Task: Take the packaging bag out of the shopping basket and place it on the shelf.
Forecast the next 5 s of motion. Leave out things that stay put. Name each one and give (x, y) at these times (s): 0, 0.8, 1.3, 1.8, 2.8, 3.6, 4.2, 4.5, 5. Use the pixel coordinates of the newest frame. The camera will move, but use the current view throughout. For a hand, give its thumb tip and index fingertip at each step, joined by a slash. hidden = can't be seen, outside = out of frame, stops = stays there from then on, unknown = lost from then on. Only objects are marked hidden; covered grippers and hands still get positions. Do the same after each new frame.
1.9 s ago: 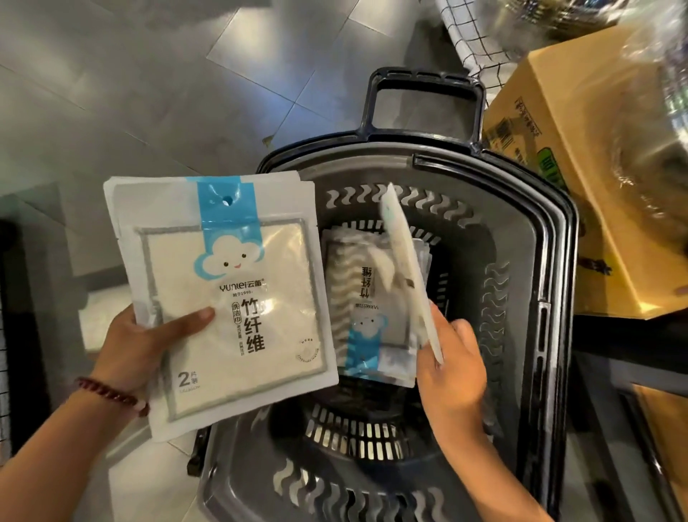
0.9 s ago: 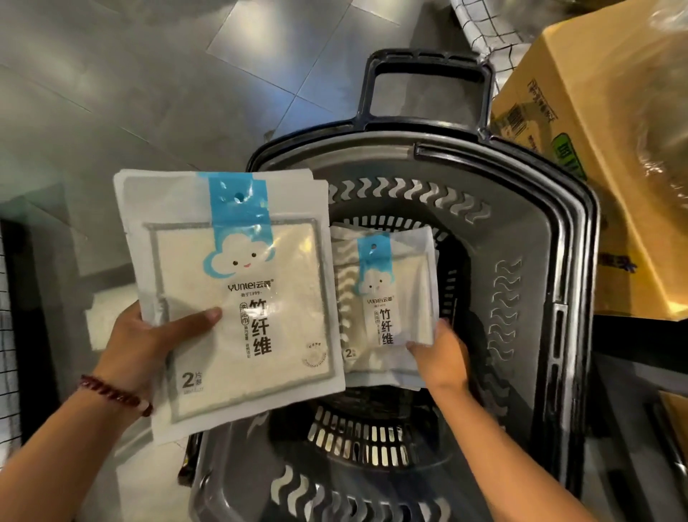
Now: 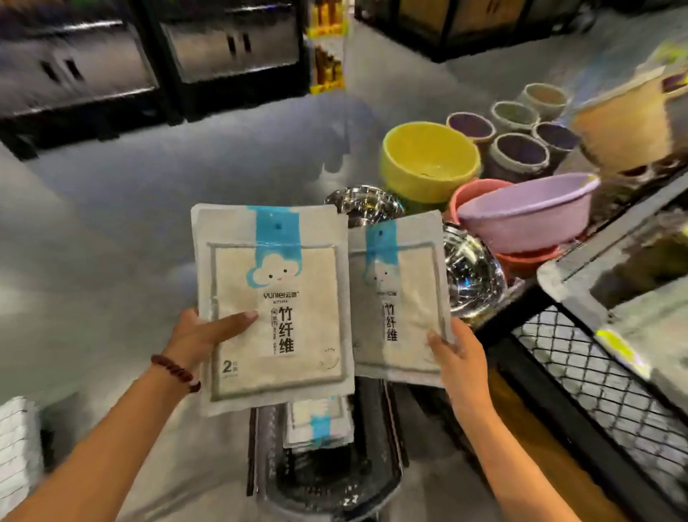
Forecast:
stack of white and blue cloth packets: (274, 307) hidden outside outside outside outside outside stops
white and blue cloth packet: (396, 299) outside outside outside outside outside outside (683, 343) outside
left hand: (264, 324)/(252, 303) outside outside outside (677, 342)/(674, 322) (677, 325)/(648, 300) (581, 284)/(596, 251) (581, 262)/(586, 237) (585, 261)/(588, 242)
right hand: (429, 331)/(425, 317) outside outside outside outside outside outside outside outside

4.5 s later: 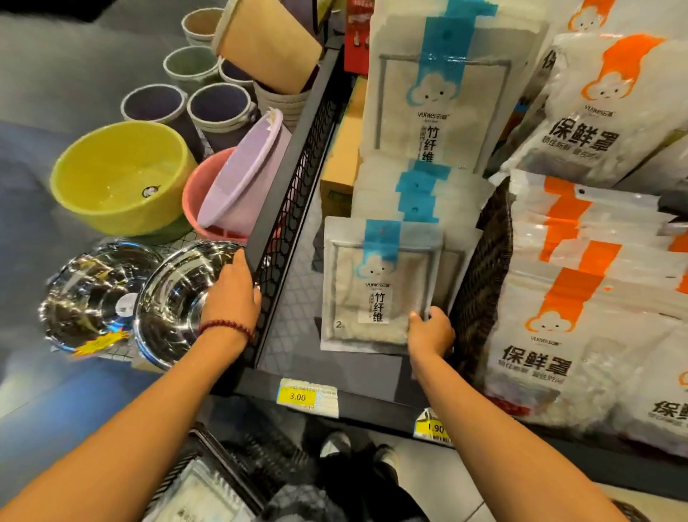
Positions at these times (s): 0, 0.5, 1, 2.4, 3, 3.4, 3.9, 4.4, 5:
white and blue cloth packet: (380, 285) (400, 287) (395, 292) hidden hidden hidden hidden hidden hidden
white and blue cloth packet: hidden hidden outside (204, 516) (201, 519) outside outside outside outside
white and blue cloth packet: hidden hidden hidden hidden outside outside (212, 508) (205, 513) outside
left hand: (254, 287)/(242, 256) (257, 283)/(247, 260) (242, 314)/(231, 292) outside outside outside outside outside outside
right hand: (415, 313)/(417, 324) (434, 327)/(427, 330) (386, 333)/(380, 324) outside/(228, 503) (218, 519)/(215, 518) outside outside/(234, 493) (223, 508)/(224, 505) outside

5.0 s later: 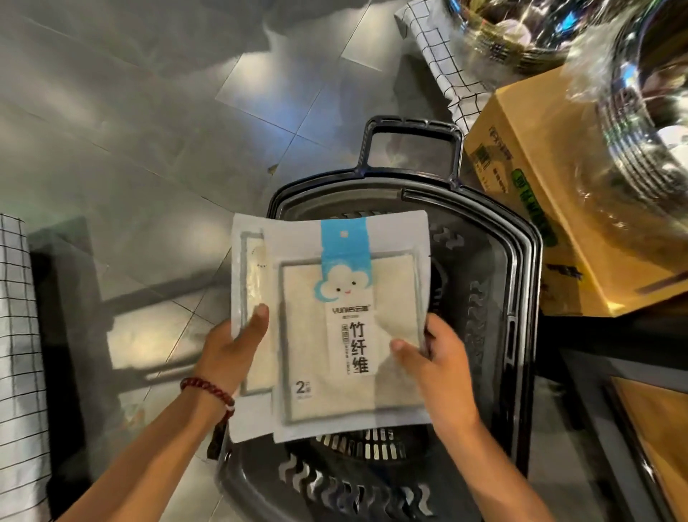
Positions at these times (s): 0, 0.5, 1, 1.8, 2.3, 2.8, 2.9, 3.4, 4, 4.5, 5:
white and blue cloth packet: (349, 325) (283, 316) (281, 314) (289, 322) (230, 320) (263, 303) (278, 304) hidden hidden hidden hidden
white and blue cloth packet: hidden (379, 314) (381, 318) (428, 302) (320, 307) (365, 343) (336, 349) (298, 335) (279, 303) stops
left hand: (276, 303)/(280, 317) (272, 317)/(260, 302) (277, 322)/(260, 302) (279, 318)/(267, 317) (259, 296)/(262, 308) (236, 280)/(239, 297) (251, 277)/(254, 295) (281, 311)/(289, 312) (265, 330)/(256, 303) (257, 329)/(251, 302) (258, 333)/(253, 298)
right hand: (387, 343)/(385, 319) (383, 331)/(396, 329) (377, 340)/(399, 341) (457, 346)/(459, 325) (371, 332)/(367, 316) (419, 286)/(384, 290) (385, 282)/(350, 288) (314, 289)/(309, 293) (389, 317)/(403, 315) (365, 349)/(394, 345) (416, 334)/(410, 329)

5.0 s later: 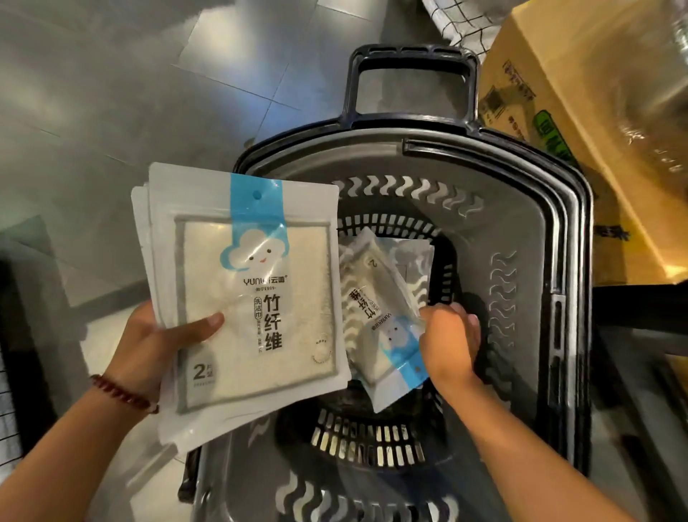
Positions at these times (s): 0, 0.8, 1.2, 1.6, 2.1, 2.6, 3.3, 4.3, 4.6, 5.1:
white and blue cloth packet: (249, 299) (247, 295) (246, 298) (180, 312) hidden hidden hidden hidden hidden hidden
white and blue cloth packet: (382, 320) (386, 347) (388, 351) (423, 339) hidden hidden hidden hidden hidden hidden
left hand: (220, 348)/(221, 296) (228, 341)/(221, 298) (233, 335)/(222, 294) (87, 387)/(115, 290) unknown
right hand: (431, 321)/(423, 316) (366, 384)/(416, 394) (395, 376)/(413, 381) (463, 377)/(470, 363) unknown

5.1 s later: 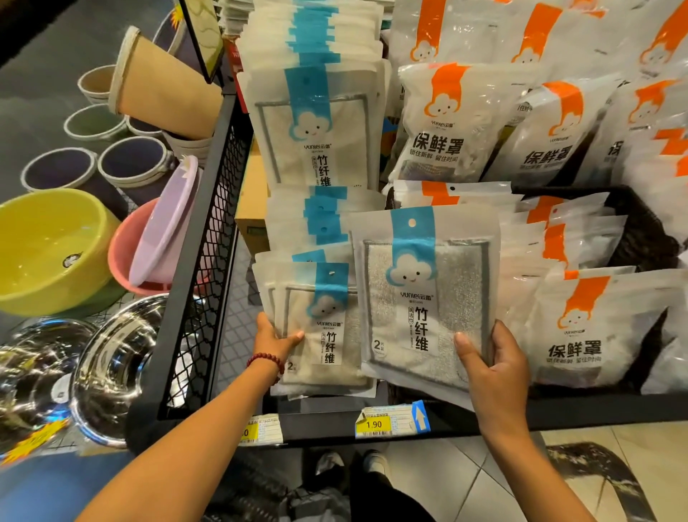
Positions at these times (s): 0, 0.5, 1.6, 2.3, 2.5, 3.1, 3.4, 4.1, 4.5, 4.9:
white and blue cloth packet: (320, 325) (320, 319) (318, 300) hidden hidden hidden hidden hidden hidden hidden
white and blue cloth packet: (427, 303) (427, 304) (403, 310) (319, 328) (318, 336) (313, 345) (313, 345) (313, 350) (309, 304) (316, 343)
left hand: (300, 335)/(277, 323) (301, 322)/(283, 310) (308, 310)/(282, 287) (208, 321)/(175, 281) (183, 312)/(165, 277) (182, 317)/(171, 284) (181, 316)/(168, 280) (183, 314)/(170, 280) (187, 310)/(170, 278) (187, 310)/(169, 279)
right hand: (456, 333)/(461, 322) (454, 335)/(460, 326) (428, 339)/(429, 329) (350, 339)/(353, 334) (350, 348)/(355, 355) (318, 301)/(324, 272) (309, 316)/(325, 278) (325, 315)/(320, 293) (322, 262)/(315, 249) (321, 300)/(317, 281)

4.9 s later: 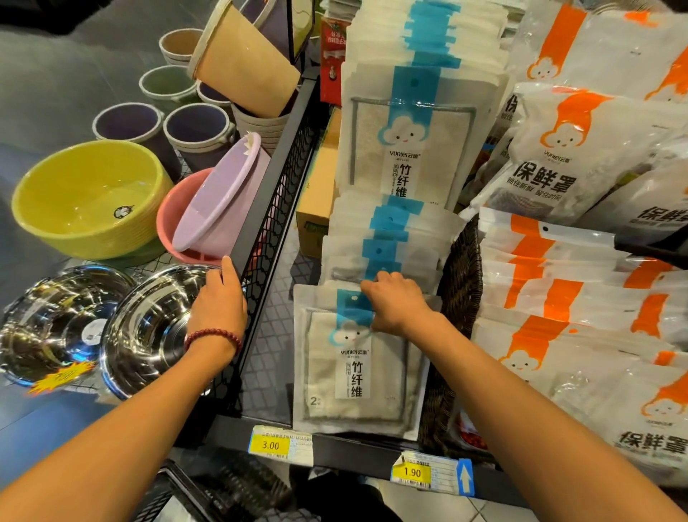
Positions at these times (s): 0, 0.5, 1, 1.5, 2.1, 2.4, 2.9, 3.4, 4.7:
white and blue cloth packet: (357, 361) (361, 330) (360, 333) (360, 328) (356, 323) (357, 299) (357, 336) (374, 337) (362, 454)
left hand: (234, 296)/(222, 261) (235, 296)/(222, 260) (233, 298)/(223, 264) (233, 296)/(225, 265) (233, 298)/(224, 266) (233, 298)/(224, 266) (233, 297)/(225, 264) (232, 298)/(224, 265) outside
right hand: (371, 316)/(370, 295) (381, 284)/(376, 260) (381, 298)/(384, 264) (377, 284)/(376, 262) (379, 284)/(375, 265) (388, 251)/(376, 238) (389, 309)/(376, 281) (411, 294)/(388, 245) outside

